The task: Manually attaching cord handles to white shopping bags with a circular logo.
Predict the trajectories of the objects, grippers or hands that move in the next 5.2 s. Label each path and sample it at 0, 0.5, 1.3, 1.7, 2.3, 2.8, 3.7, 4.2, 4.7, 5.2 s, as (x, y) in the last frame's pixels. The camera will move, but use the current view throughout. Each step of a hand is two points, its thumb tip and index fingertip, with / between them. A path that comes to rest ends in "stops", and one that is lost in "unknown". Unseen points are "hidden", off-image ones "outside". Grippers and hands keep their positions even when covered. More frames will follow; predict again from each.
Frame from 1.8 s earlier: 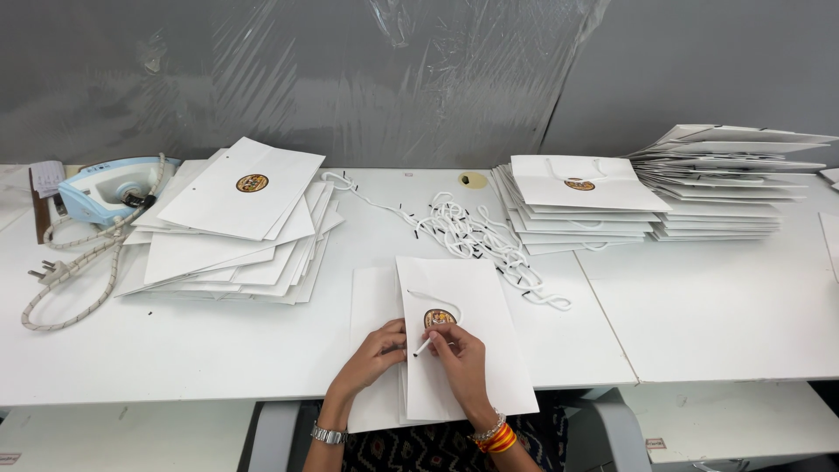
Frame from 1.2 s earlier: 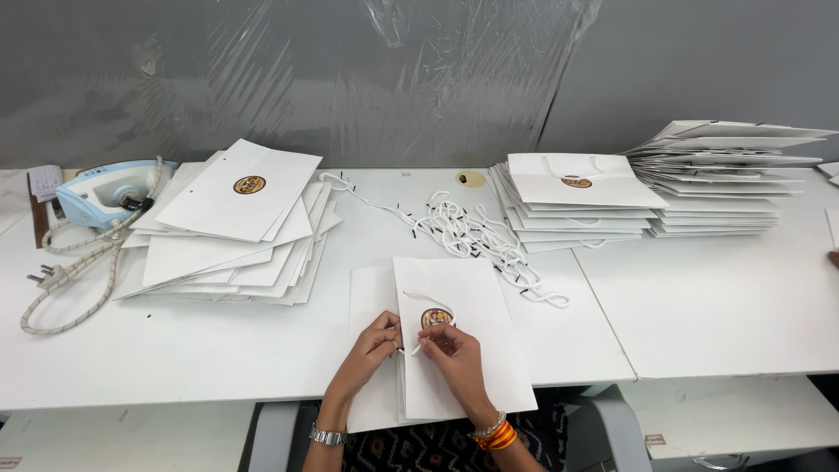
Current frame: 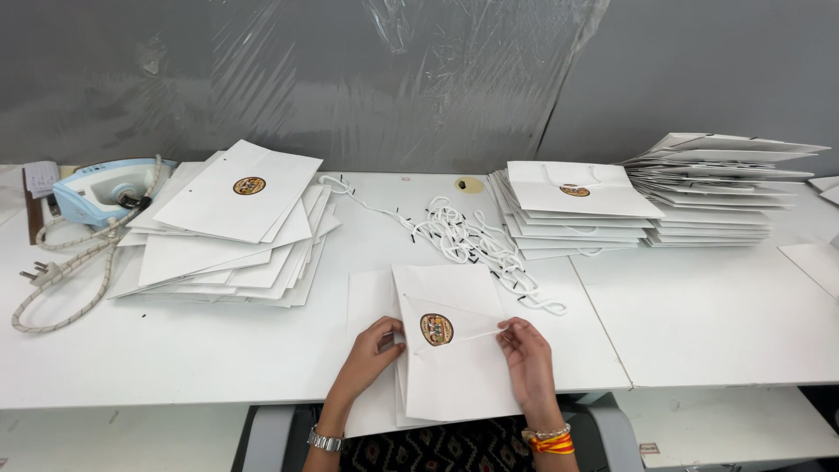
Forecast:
white paper bag with round logo: (448, 344) (452, 346) (447, 344) (445, 342) (418, 336) (417, 355) (412, 358) (411, 354) (417, 358) (411, 364)
white cord handle: (488, 328) (366, 332) (430, 321) (442, 334) (421, 323) (420, 354) (401, 366) hidden hidden hidden
white cord handle: (540, 305) (536, 305) (561, 319) (564, 333) (556, 340) (543, 326) (546, 336) (508, 312) (449, 325) (448, 327)
left hand: (404, 346)/(407, 338) (404, 343)/(409, 341) (435, 328)/(436, 305) (434, 355)/(403, 322) (384, 307)/(391, 287) (405, 326)/(421, 299) (377, 340)/(388, 329) (365, 336)/(376, 342) (372, 332)/(375, 330) (376, 329)/(374, 331)
right hand: (524, 324)/(514, 321) (525, 316)/(532, 304) (589, 313)/(587, 314) (592, 314)/(592, 315) (583, 314)/(580, 315) (566, 310)/(561, 311) (563, 311)/(561, 310) (492, 313)/(490, 313) (380, 311)/(376, 312) (382, 314)/(376, 315)

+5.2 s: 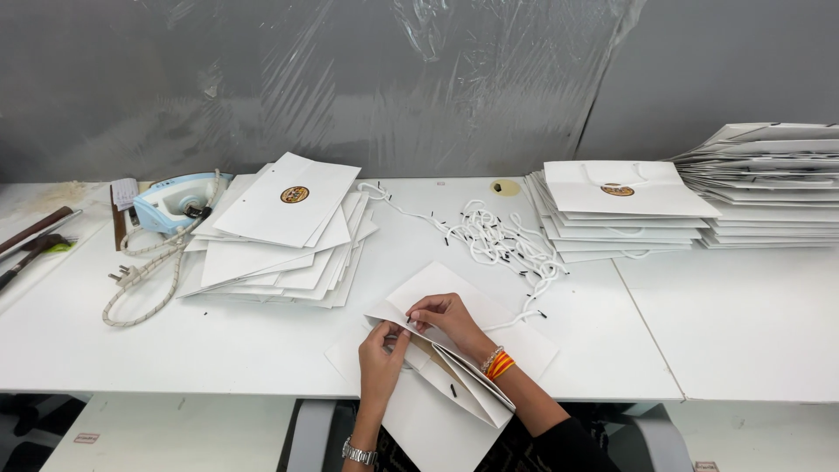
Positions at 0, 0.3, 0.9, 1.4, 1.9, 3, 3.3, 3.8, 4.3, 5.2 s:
white cord handle: (478, 328) (477, 327) (477, 330) (480, 327) (480, 319) (475, 331) (463, 335) (452, 334) (449, 332) (474, 326)
left hand: (407, 329)/(406, 332) (405, 330)/(405, 334) (404, 330)/(403, 333) (407, 329)/(404, 339) (451, 341)/(418, 336) (433, 352)/(422, 348) (440, 363)/(442, 354) (454, 386)/(434, 384) (453, 388)/(431, 392) (447, 382)/(449, 380)
right hand: (413, 315)/(408, 316) (412, 319)/(409, 321) (409, 327)/(404, 327) (422, 318)/(424, 318) (455, 301)/(457, 299) (520, 335)/(517, 334) (475, 361)/(468, 359) (466, 366)/(465, 367) (463, 364)/(462, 369) (492, 340)/(493, 344)

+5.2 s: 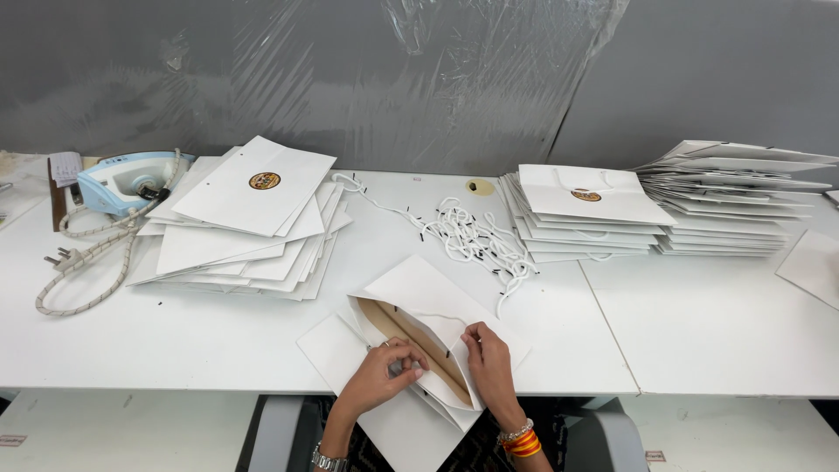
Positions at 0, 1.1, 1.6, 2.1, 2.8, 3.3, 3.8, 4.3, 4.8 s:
white paper bag with round logo: (417, 354) (421, 355) (449, 306) (590, 205) stops
white cord handle: hidden (391, 353) (411, 283) hidden hidden hidden hidden hidden hidden
white cord handle: (452, 320) (444, 312) (490, 276) (597, 214) stops
white cord handle: hidden hidden hidden (502, 315) (496, 312) (486, 309) (477, 311) (503, 287) (497, 281)
left hand: (421, 376)/(422, 373) (341, 347)/(313, 331) (318, 336)/(305, 323) (317, 341)/(319, 332) (316, 341)/(318, 335) (318, 341)/(320, 336) (319, 342)/(321, 337) (321, 337)/(320, 328) (276, 226)/(250, 218)
right hand: (465, 335)/(466, 340) (508, 344)/(527, 334) (539, 311)/(523, 306) (561, 226)/(551, 221) (509, 262)/(513, 270) (492, 308)/(487, 304) (471, 306)/(487, 310) (497, 287)/(500, 281) (499, 292)/(494, 290)

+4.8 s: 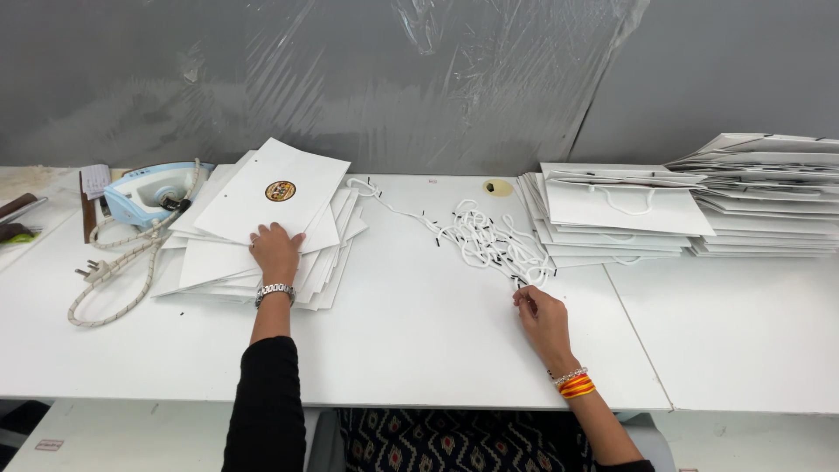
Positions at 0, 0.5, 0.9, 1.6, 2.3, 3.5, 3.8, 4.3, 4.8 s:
white paper bag with round logo: (274, 194) (310, 178) (438, 338) (436, 343) (423, 358) (409, 361) stops
white cord handle: (520, 286) (523, 292) (534, 295) (542, 288) (522, 289) (504, 331) (504, 339) (491, 342) (487, 345)
left hand: (301, 235)/(276, 227) (288, 215)/(283, 219) (348, 368)/(361, 357) (474, 323)/(478, 288) (459, 373)/(447, 358) (444, 362)/(443, 365) (443, 363)/(443, 366) (443, 363)/(446, 366) (446, 375)/(443, 376)
right hand: (523, 298)/(518, 296) (525, 304)/(520, 299) (547, 297)/(538, 291) (551, 295)/(545, 280) (538, 290)/(532, 283) (454, 353)/(452, 351) (453, 357)/(451, 354) (452, 361)/(446, 358) (451, 368)/(448, 363)

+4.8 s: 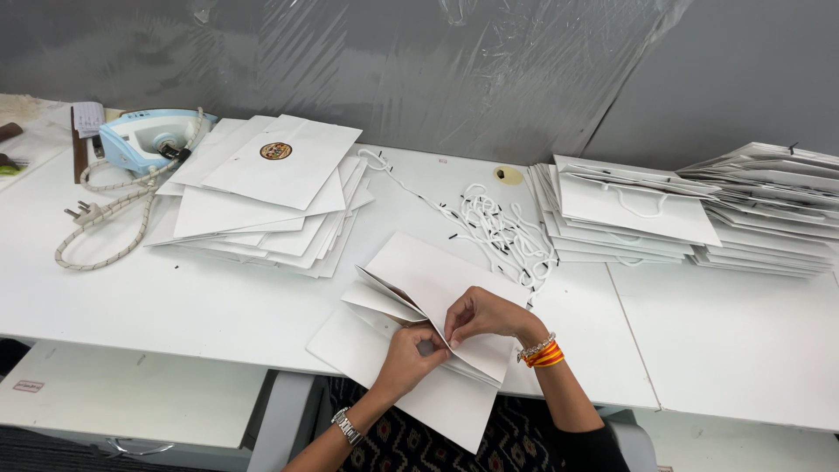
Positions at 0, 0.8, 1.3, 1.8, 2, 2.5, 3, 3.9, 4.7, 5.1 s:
white cord handle: (488, 328) (514, 296) (555, 349) (537, 314) (535, 310) (530, 310) (536, 317) (542, 307) (424, 304) (424, 310)
left hand: (447, 353)/(443, 353) (442, 332)/(439, 346) (452, 326)/(447, 333) (455, 334)/(450, 335) (454, 335)/(450, 337) (452, 337)/(447, 340) (427, 310)/(443, 341) (406, 334)/(397, 357) (375, 308)/(383, 295) (376, 308)/(384, 295)
right hand: (454, 346)/(451, 340) (514, 299)/(510, 294) (590, 353)/(591, 351) (564, 308)/(559, 304) (554, 307)/(550, 303) (548, 306)/(544, 302) (582, 308)/(580, 304) (607, 274)/(604, 267) (382, 296)/(377, 293) (389, 305)/(385, 297)

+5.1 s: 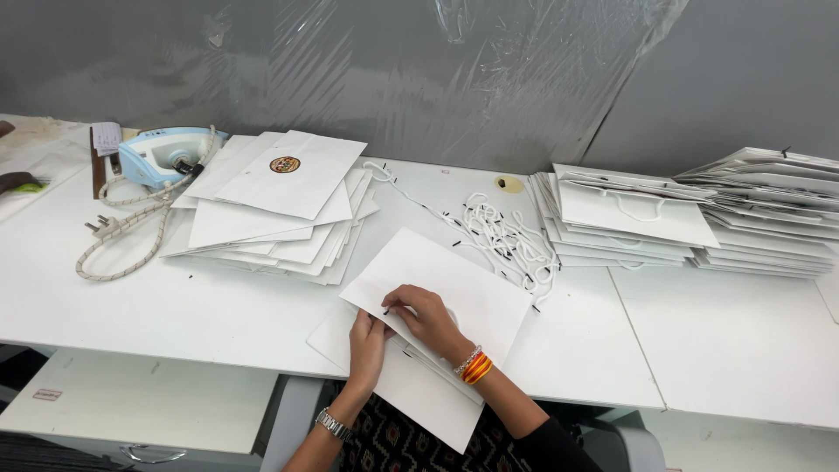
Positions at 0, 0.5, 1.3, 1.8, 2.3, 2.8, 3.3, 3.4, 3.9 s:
white cord handle: (426, 315) (423, 313) (417, 310) (413, 308) (416, 315) (414, 310) (410, 299) (418, 286) (467, 288)
left hand: (379, 315)/(388, 302) (379, 313)/(390, 301) (380, 313)/(395, 315) (379, 314)/(390, 304) (381, 313)/(393, 307) (381, 315)/(392, 307) (384, 315)/(397, 318) (379, 313)/(387, 302) (388, 321)/(395, 310)
right hand: (392, 310)/(388, 303) (390, 313)/(390, 308) (389, 311)/(387, 307) (391, 311)/(388, 304) (400, 318)/(386, 317) (399, 312)/(390, 309) (404, 297)/(401, 291) (420, 283)/(419, 278) (473, 273)/(475, 270)

